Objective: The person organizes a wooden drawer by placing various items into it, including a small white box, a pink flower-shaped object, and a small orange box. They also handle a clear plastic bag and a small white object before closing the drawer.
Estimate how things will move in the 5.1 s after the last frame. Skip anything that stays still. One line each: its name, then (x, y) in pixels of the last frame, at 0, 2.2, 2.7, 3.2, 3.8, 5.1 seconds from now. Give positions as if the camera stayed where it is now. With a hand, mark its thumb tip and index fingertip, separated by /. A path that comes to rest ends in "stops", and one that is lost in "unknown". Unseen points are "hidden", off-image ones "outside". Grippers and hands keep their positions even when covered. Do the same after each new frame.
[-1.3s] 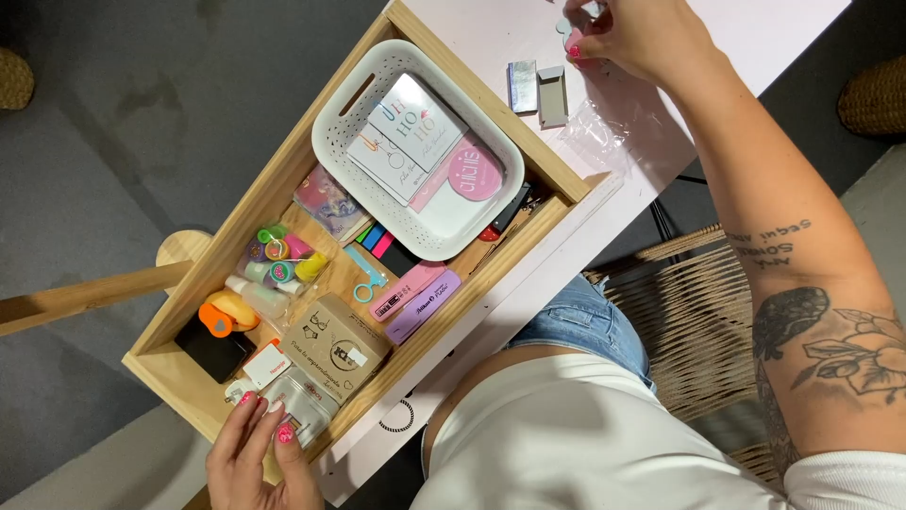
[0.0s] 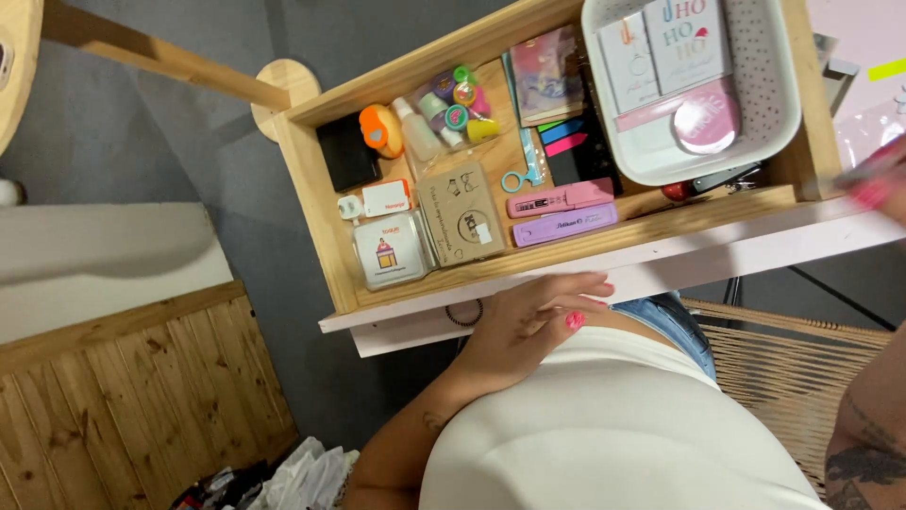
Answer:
bunch of round pink and grey stickers: hidden (587, 285) (592, 283) (604, 286) (599, 283) (564, 152)
left hand: (574, 314)/(604, 281) (576, 292)/(570, 267) (580, 291)/(575, 268) (592, 292)/(592, 273) (576, 298)/(587, 292) (544, 173)/(546, 143)

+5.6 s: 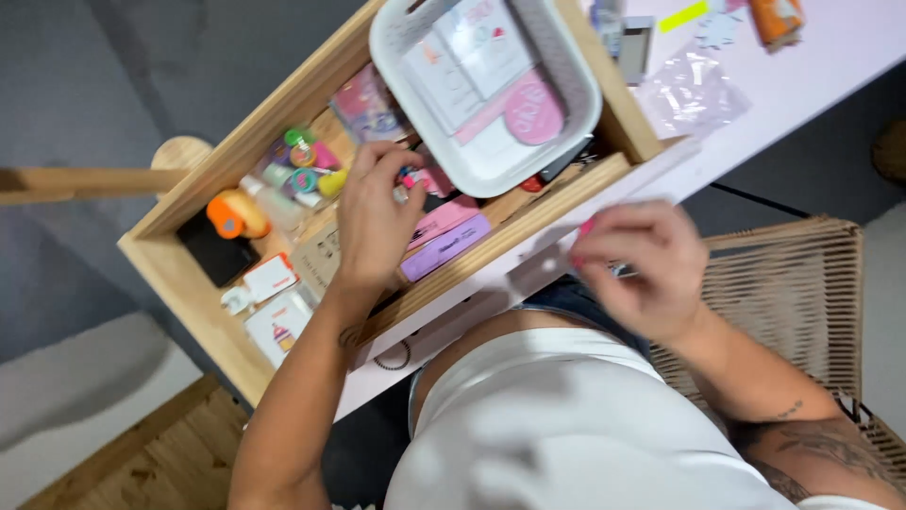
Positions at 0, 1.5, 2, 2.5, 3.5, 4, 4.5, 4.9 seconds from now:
bunch of pink flower and heart stickers: (719, 25) outside outside outside (487, 309) (441, 350) (434, 363) (459, 360)
left hand: (415, 181)/(421, 165) (346, 308)/(356, 296) (359, 331)/(359, 316) (350, 331)/(358, 319) (445, 303)/(484, 257) (386, 373)/(420, 312) (409, 395)/(435, 384) (437, 385)/(435, 395)
right hand: (597, 233)/(588, 241) (711, 18)/outside unknown

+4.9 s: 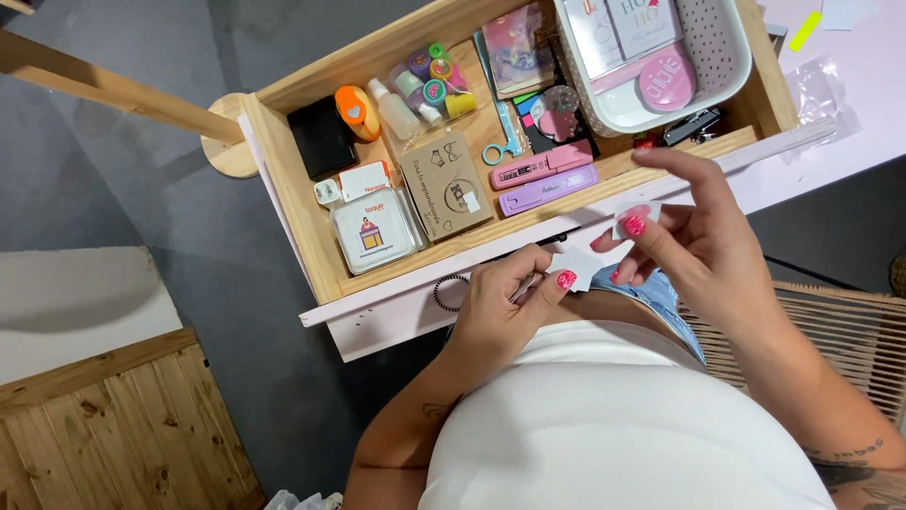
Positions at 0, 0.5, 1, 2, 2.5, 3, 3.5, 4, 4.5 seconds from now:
bunch of pink flower and heart stickers: (592, 258) (561, 260) (558, 272) (572, 265) (563, 267) (581, 258) (571, 267) (563, 262) (574, 257)
left hand: (564, 277)/(550, 295) (548, 271)/(528, 290) (533, 270)/(519, 295) (553, 270)/(554, 299) (547, 269)/(570, 291) (563, 266)/(554, 270) (541, 259)/(558, 222) (516, 239)/(534, 218) (562, 267)/(579, 246)
right hand: (630, 221)/(624, 177) (600, 258)/(592, 257) (596, 289)/(595, 278) (596, 273)/(599, 242) (580, 262)/(576, 239) (596, 208)/(573, 224) (595, 218)/(558, 229) (579, 213)/(525, 222) (585, 201)/(514, 216)

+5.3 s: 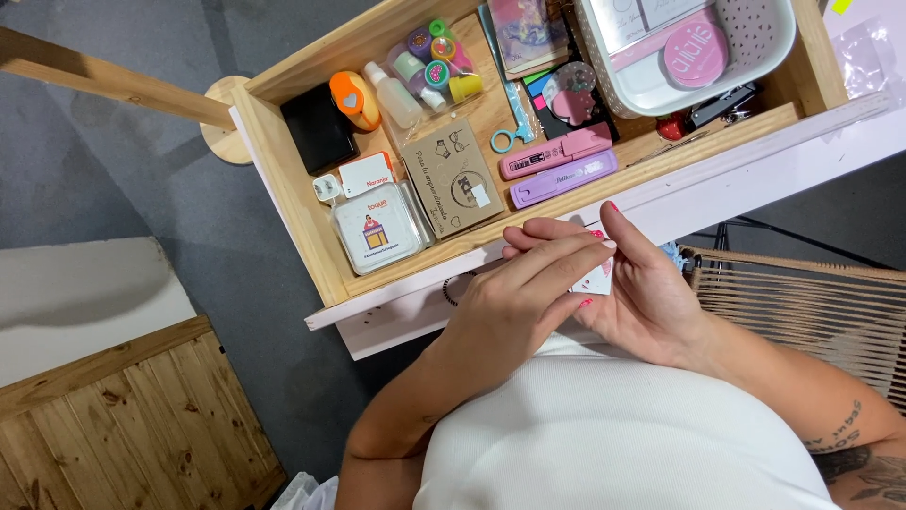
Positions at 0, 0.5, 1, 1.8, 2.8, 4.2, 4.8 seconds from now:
bunch of pink flower and heart stickers: (595, 269) (591, 267) (565, 262) (533, 318) (623, 269) (615, 263) (632, 281)
left hand: (588, 294)/(606, 248) (564, 266)/(593, 241) (516, 242)/(532, 217) (484, 335)/(485, 322) (611, 272)/(631, 268) (601, 268)/(615, 258) (615, 277)/(624, 273)
right hand: (606, 206)/(528, 225) (607, 206)/(536, 227) (597, 216)/(549, 235) (544, 257)/(525, 284) (640, 284)/(639, 251) (631, 262)/(619, 253) (643, 283)/(641, 277)

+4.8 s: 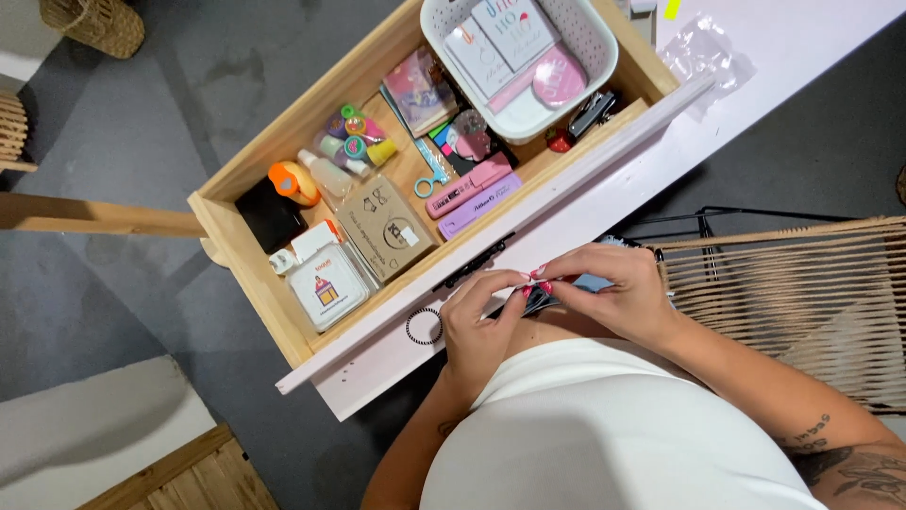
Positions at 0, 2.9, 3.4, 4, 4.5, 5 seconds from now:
bunch of pink flower and heart stickers: (535, 283) (466, 297) (492, 312) (497, 316) (510, 326) (507, 327)
left hand: (523, 284)/(526, 278) (446, 326)/(426, 298) (461, 334)/(454, 315) (474, 336)/(466, 321) (488, 343)/(484, 324) (490, 338)/(483, 323)
right hand: (545, 283)/(538, 277) (645, 110)/(635, 88) (485, 289)/(489, 276) (485, 309)/(475, 303) (513, 324)/(504, 304) (515, 320)/(500, 311)

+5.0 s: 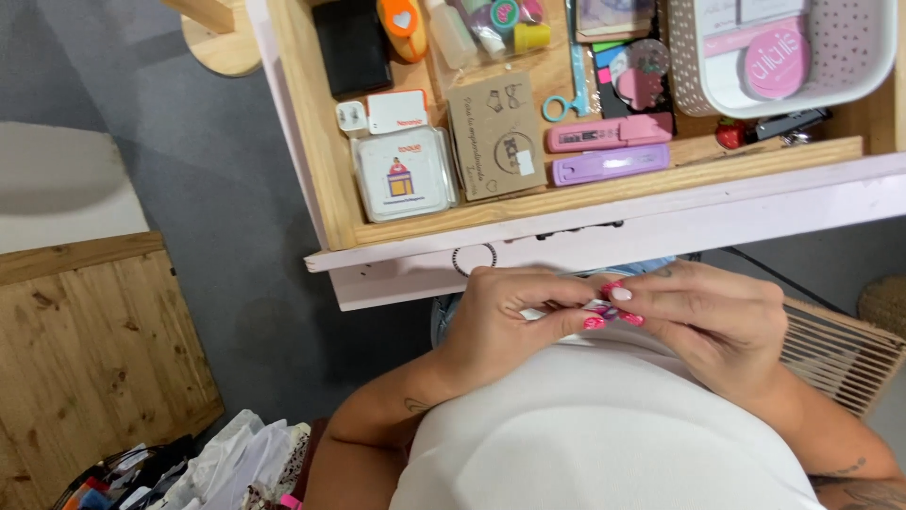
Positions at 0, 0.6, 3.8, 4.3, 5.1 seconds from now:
bunch of pink flower and heart stickers: (603, 310) (612, 292) (731, 76) stops
small printed box of paper clips: hidden hidden outside (716, 197) (628, 248)
left hand: (596, 319)/(595, 301) (605, 297)/(613, 276) (567, 219)/(576, 215) (653, 234)/(694, 164) (608, 314)/(569, 209)
right hand: (636, 315)/(622, 298) (646, 305)/(641, 288) outside (753, 281)/(805, 147) (681, 285)/(671, 223)

